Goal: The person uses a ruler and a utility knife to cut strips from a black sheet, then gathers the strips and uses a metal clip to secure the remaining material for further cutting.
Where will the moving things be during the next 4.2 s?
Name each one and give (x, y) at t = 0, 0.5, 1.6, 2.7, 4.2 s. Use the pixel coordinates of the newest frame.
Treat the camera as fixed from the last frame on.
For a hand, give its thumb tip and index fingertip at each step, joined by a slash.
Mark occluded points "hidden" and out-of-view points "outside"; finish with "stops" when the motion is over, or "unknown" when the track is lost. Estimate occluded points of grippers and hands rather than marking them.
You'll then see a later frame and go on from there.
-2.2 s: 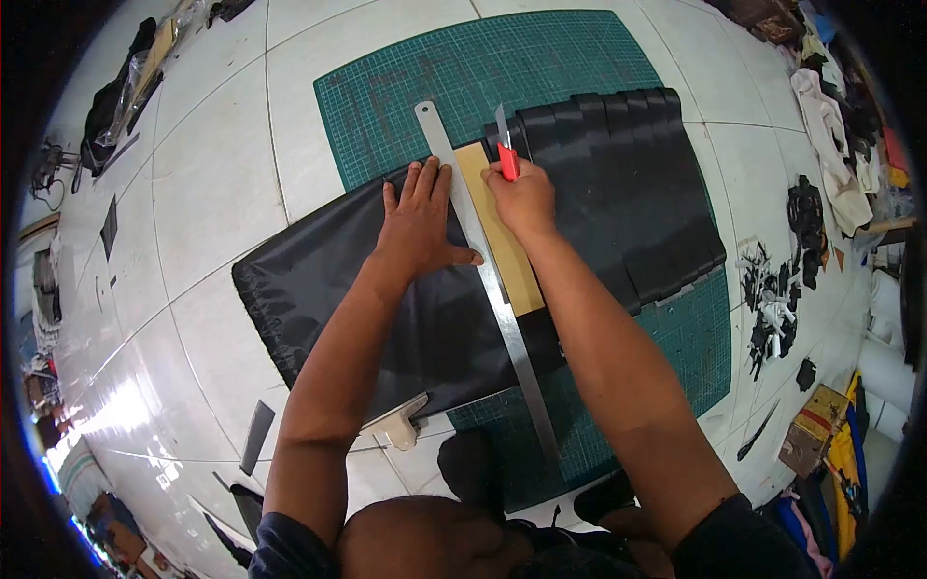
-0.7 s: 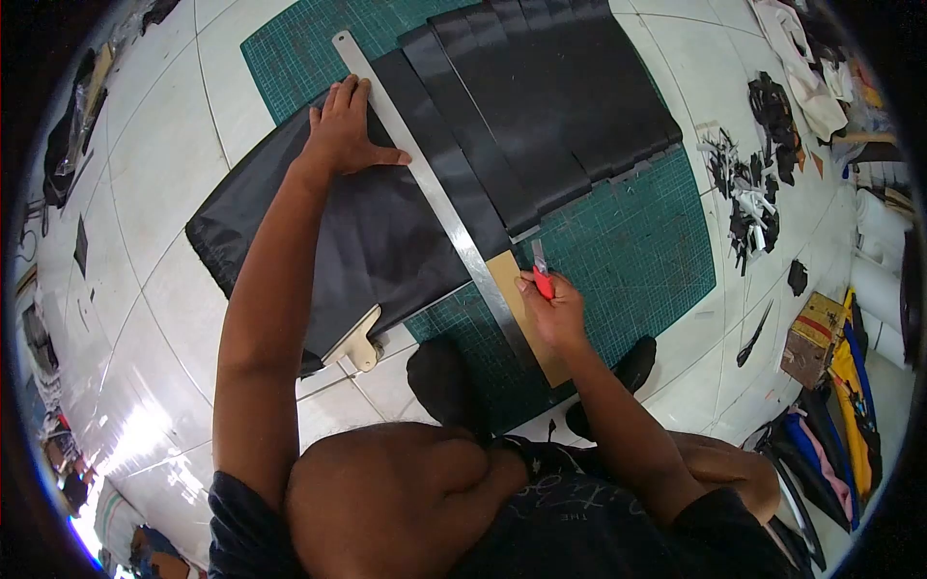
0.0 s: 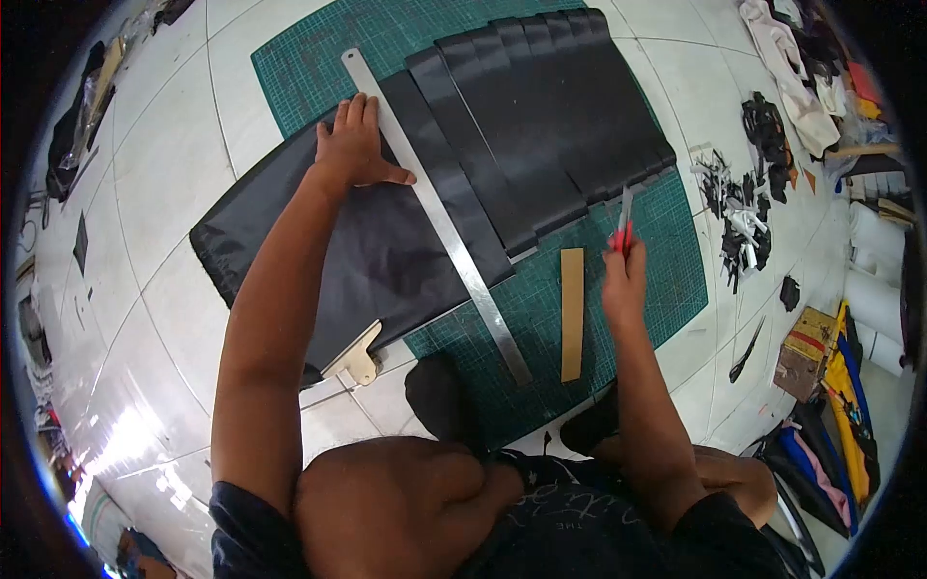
red utility knife: (624, 232) (414, 115) (486, 277) (389, 102) (494, 323)
right hand: (602, 245)/(614, 233) (413, 146)/(436, 137) (488, 314)/(502, 296) (387, 131)/(411, 118) (490, 354)/(508, 335)

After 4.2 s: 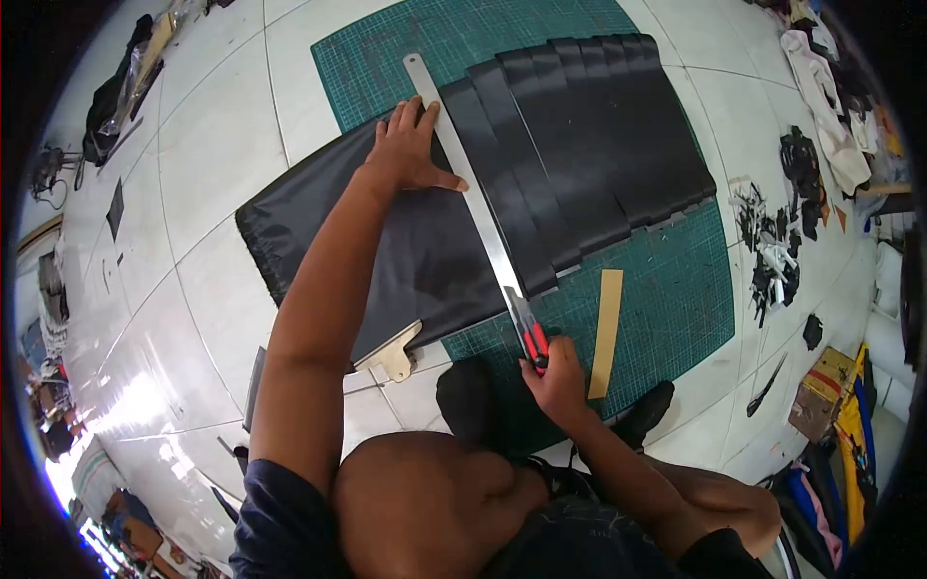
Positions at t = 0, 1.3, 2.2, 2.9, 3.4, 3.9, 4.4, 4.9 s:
steel ruler: (482, 219) (458, 229) (453, 216) (454, 222) (467, 250) stops
red utility knife: (532, 334) (674, 270) (459, 102) (469, 90) (562, 325) (551, 320) stops
tan cardboard template strip: (607, 333) (611, 300) (445, 164) (453, 161) (531, 360) stops
left hand: (458, 192)/(432, 103) (434, 194)/(401, 112) (430, 196)/(401, 112) stops
right hand: (524, 364)/(544, 348) (633, 282)/(650, 270) (441, 132)/(459, 133) (446, 129)/(461, 121) (538, 344)/(546, 335) (534, 337)/(538, 336) stops

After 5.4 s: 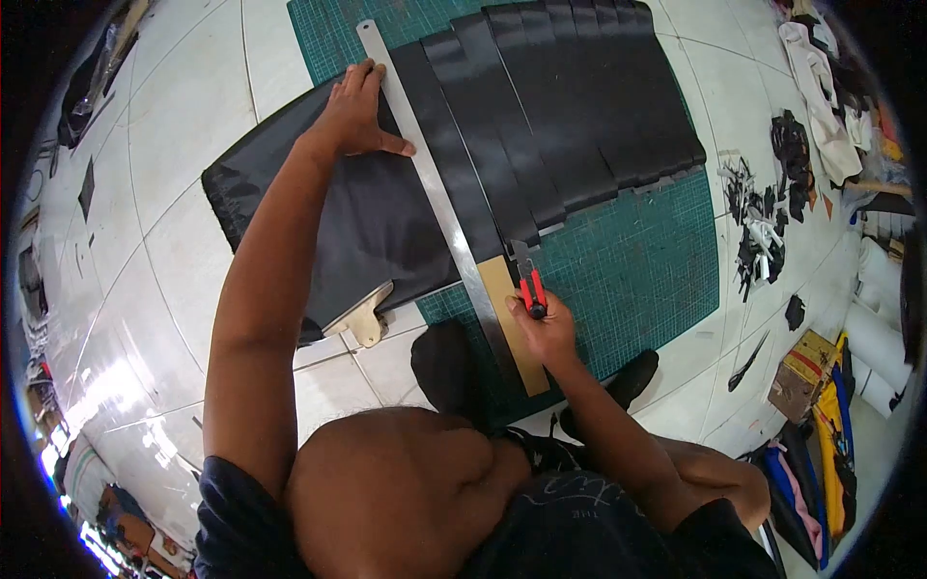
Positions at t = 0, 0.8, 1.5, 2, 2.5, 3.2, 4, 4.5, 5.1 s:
steel ruler: (443, 211) (438, 193) (437, 192) (441, 199) (442, 200) (443, 199) (445, 208) (445, 202) (446, 196)
red utility knife: (530, 284) (483, 286) (479, 292) (530, 273) (471, 139) (400, 70) (493, 297) (515, 259) (398, 73)
tan cardboard template strip: (511, 327) (560, 317) stops
right hand: (513, 302)/(518, 297) (470, 312)/(498, 300) (474, 310)/(494, 300) (498, 301)/(517, 291) (463, 170)/(483, 165) (395, 96)/(420, 92) (492, 331)/(510, 319) (509, 299)/(530, 287) (392, 99)/(416, 94)

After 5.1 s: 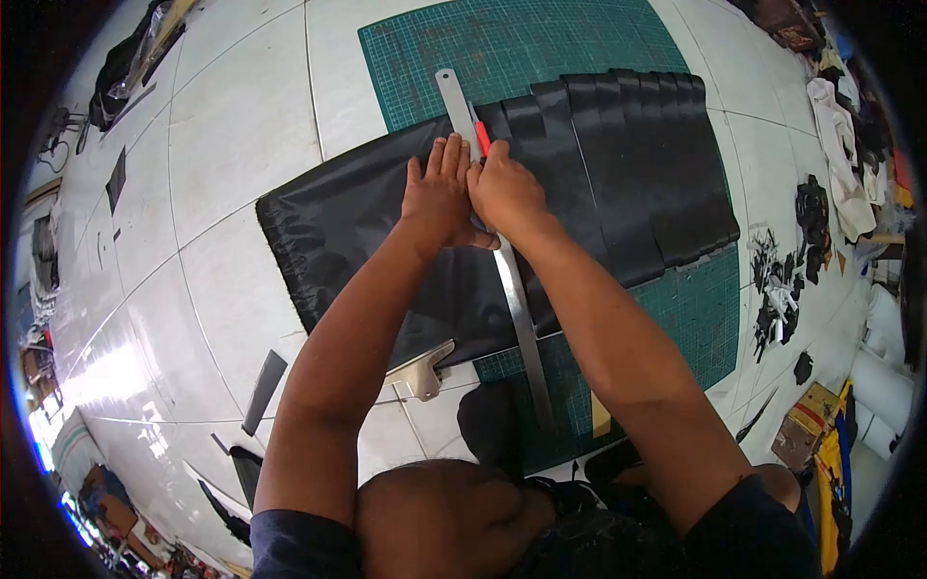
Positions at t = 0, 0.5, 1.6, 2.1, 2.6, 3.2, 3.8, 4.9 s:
steel ruler: (504, 258) (505, 262) (509, 267) (515, 250) (527, 261) (568, 275) (720, 291) (720, 291)
red utility knife: (482, 138) (491, 166) (583, 377) (637, 356) (695, 308) (771, 359) (737, 343) (720, 331)
left hand: (491, 248)/(471, 151) (480, 245)/(462, 144) (495, 234)/(462, 141) (491, 120)/(483, 101) (503, 126)/(485, 91) (486, 115)/(469, 82) (387, 206)/(373, 175) (701, 79)/(673, 60)
right hand: (476, 165)/(496, 162) (487, 202)/(506, 186) (583, 411)/(598, 397) (628, 381)/(635, 373) (692, 332)/(702, 324) (770, 380)/(782, 370) (737, 365)/(747, 353) (754, 256)/(763, 250)

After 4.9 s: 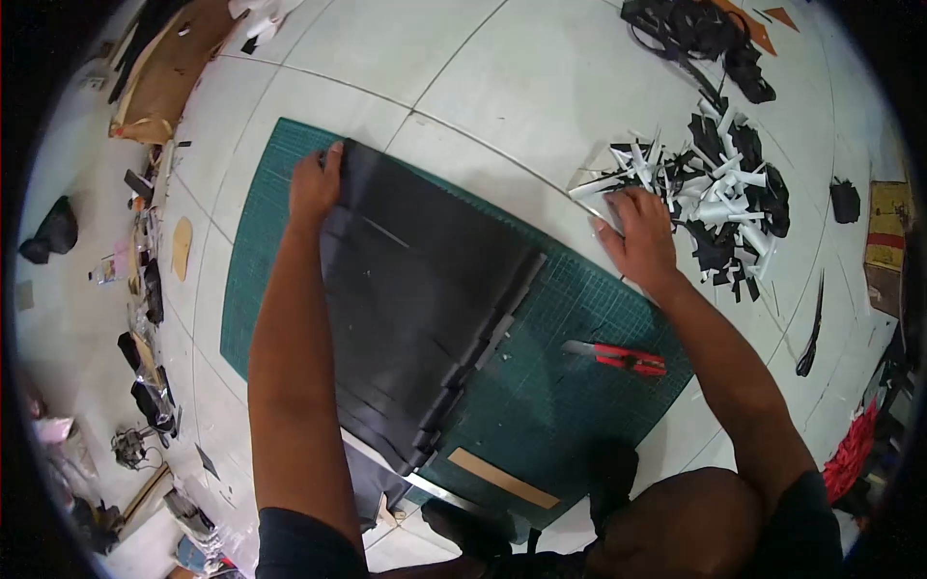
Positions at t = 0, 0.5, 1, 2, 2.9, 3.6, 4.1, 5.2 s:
bunch of black strips: (439, 207) (453, 203) (471, 122) (498, 108) stops
bunch of black strips: (414, 271) (414, 271) (414, 271) (413, 275) (429, 128) (415, 151) (408, 146) (371, 110)
left hand: (339, 146)/(323, 156) (362, 126)/(345, 133) (421, 28)/(399, 27) (330, 200)/(317, 207) (412, 31)/(389, 33) (383, 58)/(337, 64) (428, 177)/(401, 185) (303, 246)/(294, 253)

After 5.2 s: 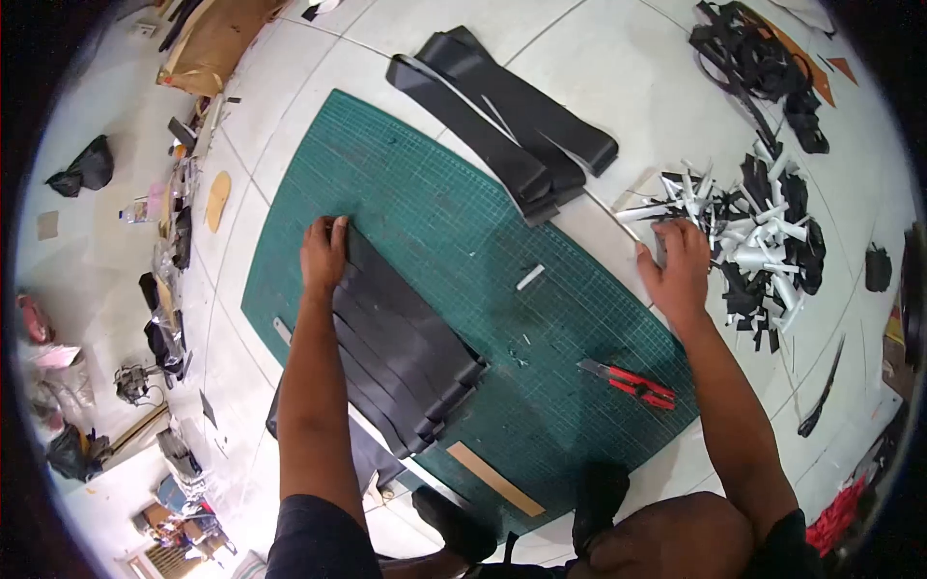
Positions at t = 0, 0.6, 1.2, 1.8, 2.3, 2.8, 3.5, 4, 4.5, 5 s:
bunch of black strips: (407, 307) (441, 248) (479, 119) (477, 109) (495, 130) stops
bunch of black strips: (380, 369) (380, 369) (380, 369) (380, 369) (380, 369) (384, 353) (421, 190) (470, 113) (437, 135) (437, 135)
left hand: (341, 220)/(331, 225) (389, 143)/(368, 141) (480, 9)/(448, 7) (453, 147)/(418, 158) (380, 190)/(368, 191) (317, 268)/(313, 273) (417, 92)/(393, 87) (495, 11)/outside (284, 248)/(282, 241) (307, 316)/(300, 322)

